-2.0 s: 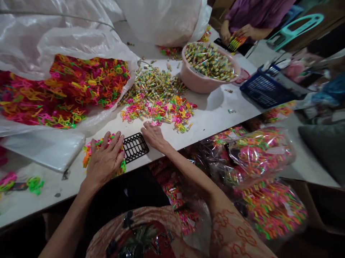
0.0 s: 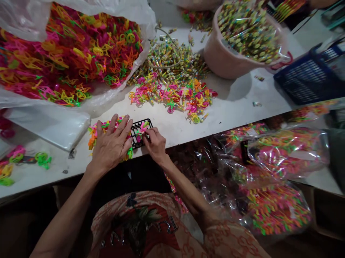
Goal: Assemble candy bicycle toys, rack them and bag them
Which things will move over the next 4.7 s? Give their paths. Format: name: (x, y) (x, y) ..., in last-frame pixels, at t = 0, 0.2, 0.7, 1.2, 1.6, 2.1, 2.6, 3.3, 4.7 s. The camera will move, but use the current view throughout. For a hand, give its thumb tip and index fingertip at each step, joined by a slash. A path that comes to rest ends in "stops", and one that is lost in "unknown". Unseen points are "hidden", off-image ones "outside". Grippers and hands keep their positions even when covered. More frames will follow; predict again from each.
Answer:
pink and green bicycle toy: (142, 131) (145, 134) (141, 141) (135, 147) hidden hidden hidden hidden hidden
green bicycle toy: hidden hidden hidden hidden (182, 99) (171, 117) (149, 120) (136, 117) hidden
right hand: (144, 134)/(142, 134) (147, 135)/(147, 133) (140, 140)/(141, 141) (136, 146)/(133, 147) (178, 109)/(174, 108) (172, 123)/(173, 122) (140, 129)/(144, 130) (134, 125)/(135, 127) (171, 121)/(169, 123)

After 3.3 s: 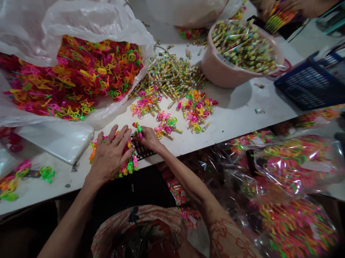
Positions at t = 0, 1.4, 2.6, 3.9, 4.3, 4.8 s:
green and pink bicycle toy: (168, 129) (166, 129) (146, 156) hidden hidden hidden
orange and pink bicycle toy: (160, 132) (160, 132) (160, 132) (158, 135) (145, 133) (138, 135)
left hand: (132, 148)/(133, 128) (135, 152)/(140, 137) (143, 158)/(153, 150) (136, 152)/(141, 136) (135, 148)/(137, 129) (135, 148)/(139, 129)
right hand: (135, 137)/(136, 139) (171, 133)/(169, 134) (140, 158)/(142, 155) (161, 141)/(162, 141) (141, 140)/(145, 137) (136, 139)/(135, 138)

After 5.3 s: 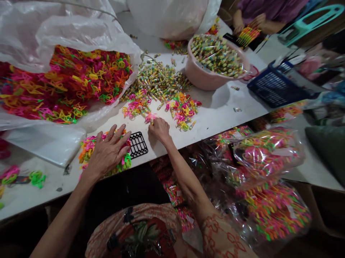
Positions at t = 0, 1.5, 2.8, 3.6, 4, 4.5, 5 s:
yellow and magenta bicycle toy: hidden hidden (178, 118) (143, 140) (131, 132) hidden hidden
left hand: (127, 145)/(132, 132) (131, 150)/(136, 141) (129, 151)/(139, 138) (128, 149)/(132, 142) (129, 148)/(133, 134) (124, 150)/(130, 133) (125, 150)/(129, 134)
right hand: (151, 124)/(152, 125) (134, 147)/(132, 145) (182, 120)/(180, 120) (137, 143)/(138, 141) (129, 135)/(128, 135) (146, 109)/(144, 107) (170, 117)/(167, 114)

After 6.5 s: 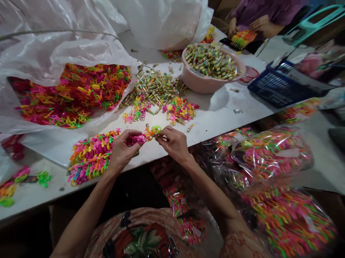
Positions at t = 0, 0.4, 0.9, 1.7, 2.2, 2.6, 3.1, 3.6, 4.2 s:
orange and yellow bicycle toy: (153, 132) (145, 140) (138, 140) (130, 152) hidden hidden hidden hidden hidden
bright pink bicycle toy: (140, 139) (105, 134) (102, 137) (102, 138) (113, 139) (126, 138) (130, 143) (131, 141) (130, 131)
small candy tube: (147, 129) (147, 129) (147, 129) (147, 129) (146, 127) (134, 143) (137, 145) (137, 147) hidden
left hand: (144, 141)/(141, 135) (113, 136)/(109, 134) (109, 136)/(109, 138) (108, 141)/(103, 133) (114, 142)/(111, 135) (129, 138)/(125, 132) (133, 145)/(129, 136) (133, 142)/(131, 133) (120, 139)/(125, 130)
right hand: (157, 137)/(154, 138) (147, 148)/(146, 148) (133, 149)/(137, 147) (126, 156)/(127, 155) (147, 129)/(147, 128) (138, 144)/(136, 144) (140, 144)/(137, 146) (135, 149)/(133, 150) (128, 137)/(127, 138)

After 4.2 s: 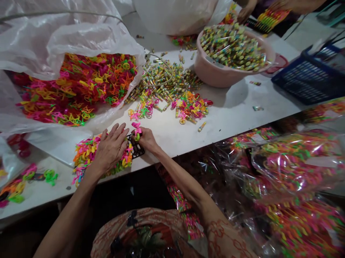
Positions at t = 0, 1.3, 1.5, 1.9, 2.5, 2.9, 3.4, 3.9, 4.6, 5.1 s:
pink, orange and lime bicycle toy: hidden (142, 139) (141, 141) (140, 149) hidden hidden hidden hidden hidden hidden
green bicycle toy with pink and yellow wheels: hidden (153, 115) (153, 115) (153, 115) (153, 115) (149, 127) (151, 131) (153, 128) (161, 145) (161, 151)
small candy tube: hidden hidden hidden hidden hidden hidden hidden (174, 129) (171, 146) (171, 153)
left hand: (126, 140)/(131, 130) (130, 150)/(136, 136) (130, 150)/(136, 136) (125, 147)/(130, 132) (54, 134)/(90, 122) (116, 140)/(119, 129) (129, 143)/(134, 134) (155, 138)/(160, 129) (168, 148)/(164, 144) (167, 156)/(165, 151)
right hand: (134, 137)/(133, 138) (146, 143)/(143, 143) (145, 147)/(143, 146) (138, 152)/(138, 155) (148, 130)/(144, 124) (154, 128)/(151, 120) (157, 126)/(154, 124) (175, 131)/(173, 130) (174, 147)/(170, 146) (174, 154)/(169, 151)

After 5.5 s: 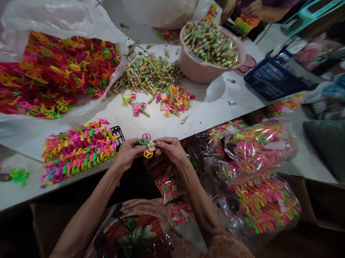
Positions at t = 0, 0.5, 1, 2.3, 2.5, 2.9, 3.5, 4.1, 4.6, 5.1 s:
green bicycle toy with pink and yellow wheels: (147, 145) (143, 140) (133, 130) hidden hidden hidden hidden hidden hidden hidden
small candy tube: (153, 144) (149, 142) (138, 133) hidden hidden hidden hidden hidden hidden hidden
pink bicycle toy: (140, 109) (140, 109) (140, 109) (140, 109) (140, 111) (134, 129) (119, 145) hidden hidden hidden
yellow-green bicycle toy: (129, 100) (129, 100) (129, 100) (129, 100) (129, 100) (129, 100) (129, 100) (131, 113) hidden hidden
left hand: (150, 147)/(148, 143) (146, 141)/(144, 136) (131, 135)/(127, 123) (110, 134)/(116, 121) (111, 134)/(115, 121) (111, 134)/(115, 122) (116, 136)/(118, 123) (114, 135)/(117, 121) (114, 135)/(116, 116) (112, 133)/(116, 119)
right hand: (155, 143)/(152, 141) (150, 142)/(148, 141) (137, 137)/(133, 135) (126, 120)/(125, 119) (144, 113)/(145, 115) (135, 137)/(135, 136) (121, 145)/(119, 145) (132, 122)/(133, 118) unknown

